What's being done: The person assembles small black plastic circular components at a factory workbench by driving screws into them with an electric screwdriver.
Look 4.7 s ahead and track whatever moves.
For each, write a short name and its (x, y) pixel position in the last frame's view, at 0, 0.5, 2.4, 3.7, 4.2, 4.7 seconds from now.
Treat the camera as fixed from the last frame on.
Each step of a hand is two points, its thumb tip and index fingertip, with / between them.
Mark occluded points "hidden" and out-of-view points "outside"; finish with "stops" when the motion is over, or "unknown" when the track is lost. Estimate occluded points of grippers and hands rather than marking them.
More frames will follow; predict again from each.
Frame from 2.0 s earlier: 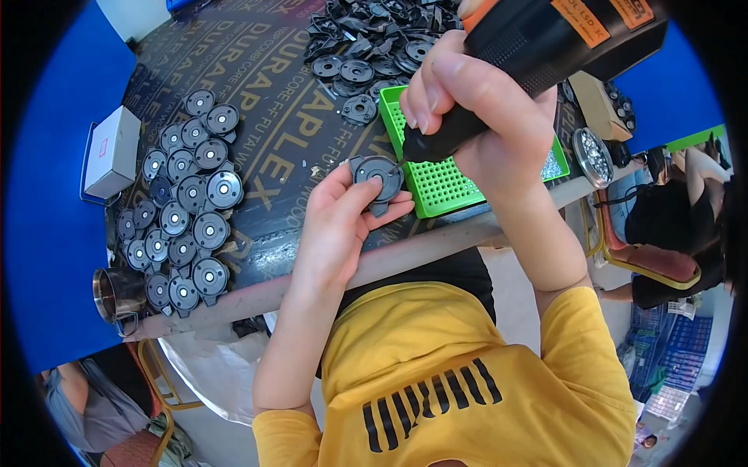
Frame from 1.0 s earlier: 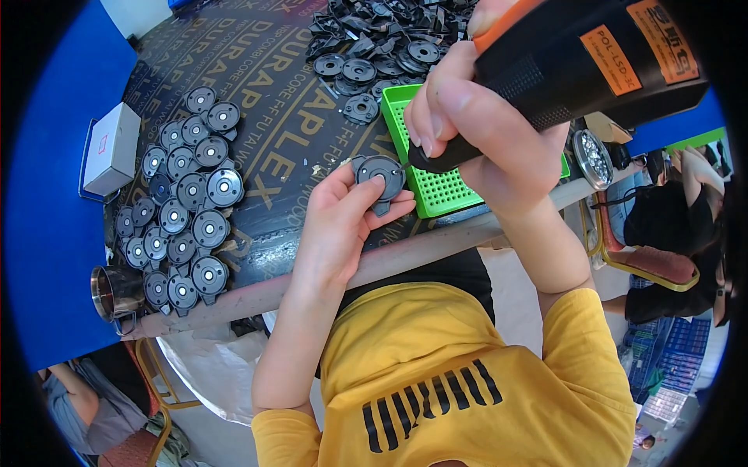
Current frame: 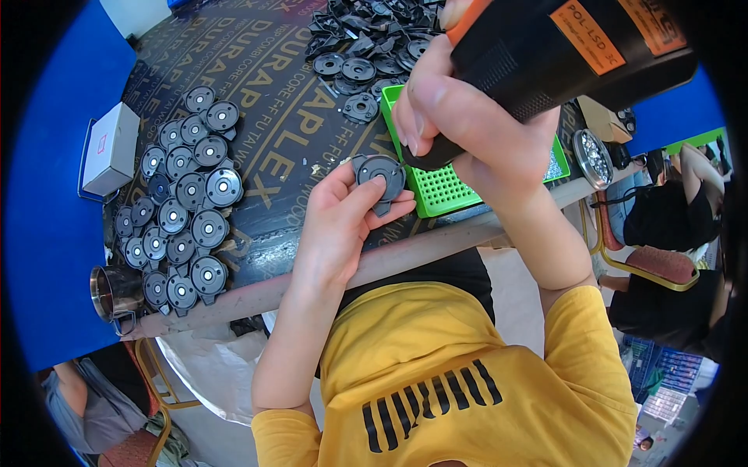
black and orange electric screwdriver: (540, 61) (540, 64) (527, 26) (533, 42) (503, 63) (490, 69)
right hand: (418, 94)/(441, 83) (414, 100)/(437, 80) outside (603, 6)/outside (596, 21)/outside (482, 81)/(408, 64)

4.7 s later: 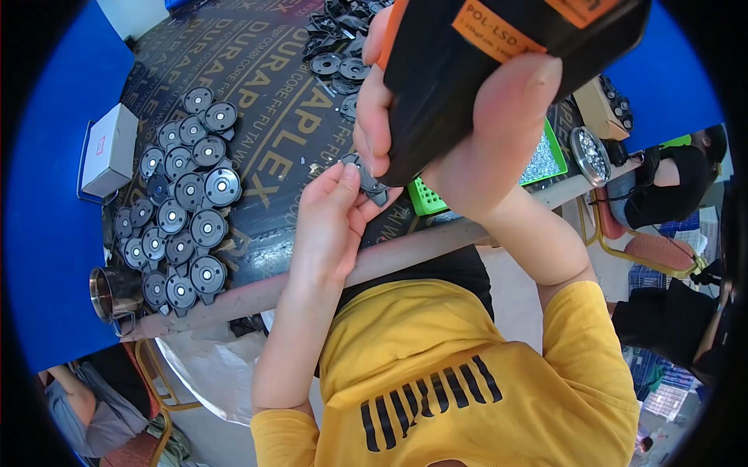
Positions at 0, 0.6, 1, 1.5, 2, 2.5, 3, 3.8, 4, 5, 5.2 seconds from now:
black and orange electric screwdriver: (482, 64) (518, 88) (622, 209) (591, 181) (590, 186) (630, 123) (508, 36) (511, 37) (540, 45) (438, 45) (450, 45)
black plastic disc with metal centre: (370, 175) (372, 170) (371, 213) hidden hidden hidden hidden hidden hidden hidden hidden
black plastic disc with metal centre: (199, 99) (199, 99) (199, 99) (199, 99) (193, 105) (293, 56) (376, 167) (378, 179) stops
left hand: (351, 161)/(377, 156) (350, 158)/(376, 152) (353, 225)/(372, 195) (242, 350)/(237, 334) (192, 105)/(173, 110) (283, 56)/(283, 60) (370, 168)/(376, 162) (379, 178)/(382, 168) (382, 179)/(385, 170) stops
right hand: (473, 75)/(403, 62) (490, 102)/(418, 76) (575, 270)/(596, 148) (519, 199)/(558, 147) (524, 185)/(557, 148) (573, 108)/(592, 78) (459, 40)/(475, 35) (468, 34)/(482, 23) (499, 22)/(497, 24) (332, 100)/(360, 80) (335, 120)/(358, 95)

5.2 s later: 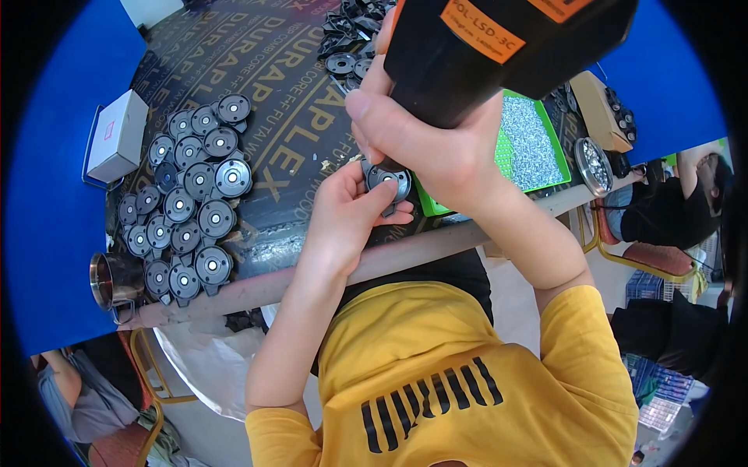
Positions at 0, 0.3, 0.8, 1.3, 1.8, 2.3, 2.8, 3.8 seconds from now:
black and orange electric screwdriver: (473, 53) (490, 59) (548, 50) (526, 46) (538, 48) (548, 60) (534, 57) (530, 65)
left hand: (395, 179)/(398, 172) (393, 179)/(396, 169) (379, 168)/(386, 165) (380, 174)/(388, 166) (376, 168)/(389, 163) (363, 160)/(386, 162) stops
right hand: (359, 116)/(383, 93) (370, 116)/(396, 116) (502, 44)/(519, 38) (489, 43)/(504, 37) (500, 40)/(518, 32) (459, 67)/(475, 39) (436, 73)/(450, 57) (417, 87)/(430, 101)

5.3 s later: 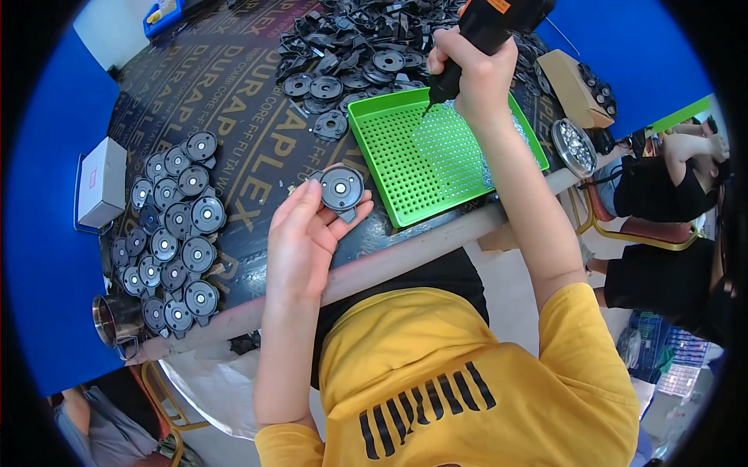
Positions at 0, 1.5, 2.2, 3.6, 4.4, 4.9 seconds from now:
black and orange electric screwdriver: (479, 35) (457, 96) (484, 103) (572, 193) (474, 53) (466, 52)
black plastic disc with metal centre: (155, 314) (155, 314) (155, 314) (146, 314) (366, 206) (371, 214)
left hand: (312, 181)/(339, 175) (319, 180)/(347, 173) (321, 182)/(342, 174) (147, 314)/(135, 318) (355, 198)/(361, 190) (363, 207)/(369, 198)
right hand: (441, 35)/(450, 39) (335, 155)/(347, 126) (385, 123)/(418, 57) (523, 195)/(547, 156) (505, 16)/(459, 28) (492, 18)/(447, 31)

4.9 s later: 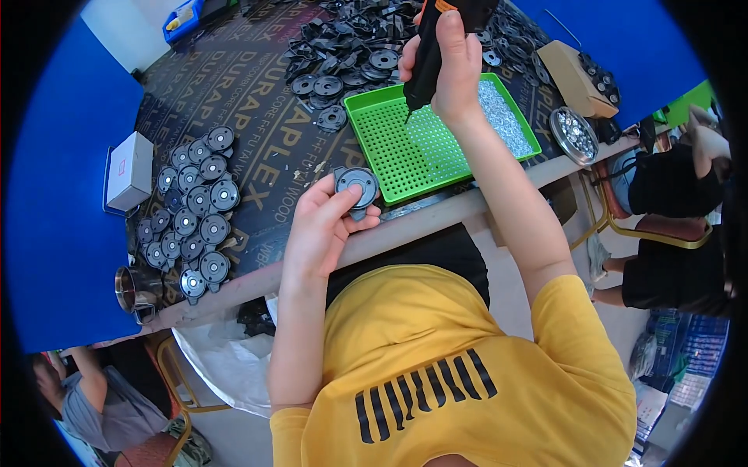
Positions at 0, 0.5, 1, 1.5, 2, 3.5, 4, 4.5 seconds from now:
black and orange electric screwdriver: (435, 44) (437, 36) (421, 47) (363, 68) (336, 76) (452, 40) (423, 61) (415, 72)
left hand: (356, 187)/(363, 180) (359, 186)/(365, 180) (364, 184)/(369, 177) (363, 184)/(372, 178) (365, 185)/(372, 181) (332, 173)/(353, 175) (333, 171)/(357, 172) unknown
right hand: (451, 11)/(420, 28) (459, 13)/(419, 23) (569, 86)/(433, 9) (382, 60)/(320, 74) (336, 75)/(296, 85) (470, 18)/(434, 32) (562, 111)/(422, 47) (545, 141)/(412, 74)

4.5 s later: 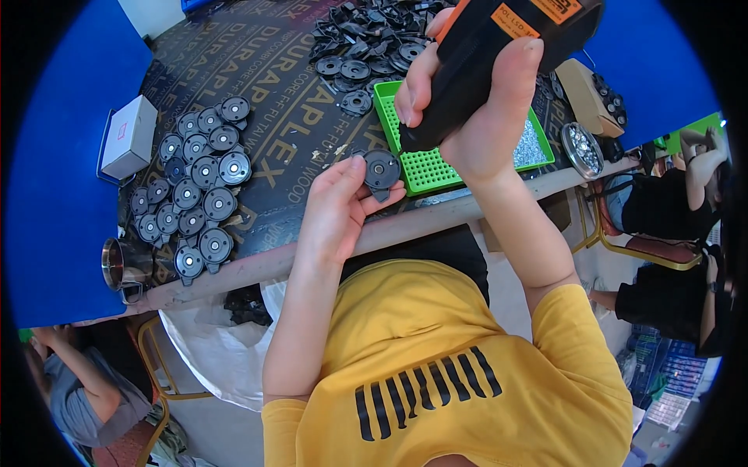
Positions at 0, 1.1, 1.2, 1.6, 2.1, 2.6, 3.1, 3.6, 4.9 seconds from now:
black and orange electric screwdriver: (485, 64) (511, 45) (509, 49) (497, 49) (537, 58) (478, 74) (460, 87) (462, 96) (608, 161)
right hand: (586, 148)/(490, 65) (545, 39)/(483, 27) (531, 36)/(481, 33) (515, 34)/(473, 52) (593, 35)/(492, 15) (539, 66)/(407, 61) (491, 121)/(377, 73) (498, 127)/(396, 79) (556, 144)/(580, 110)

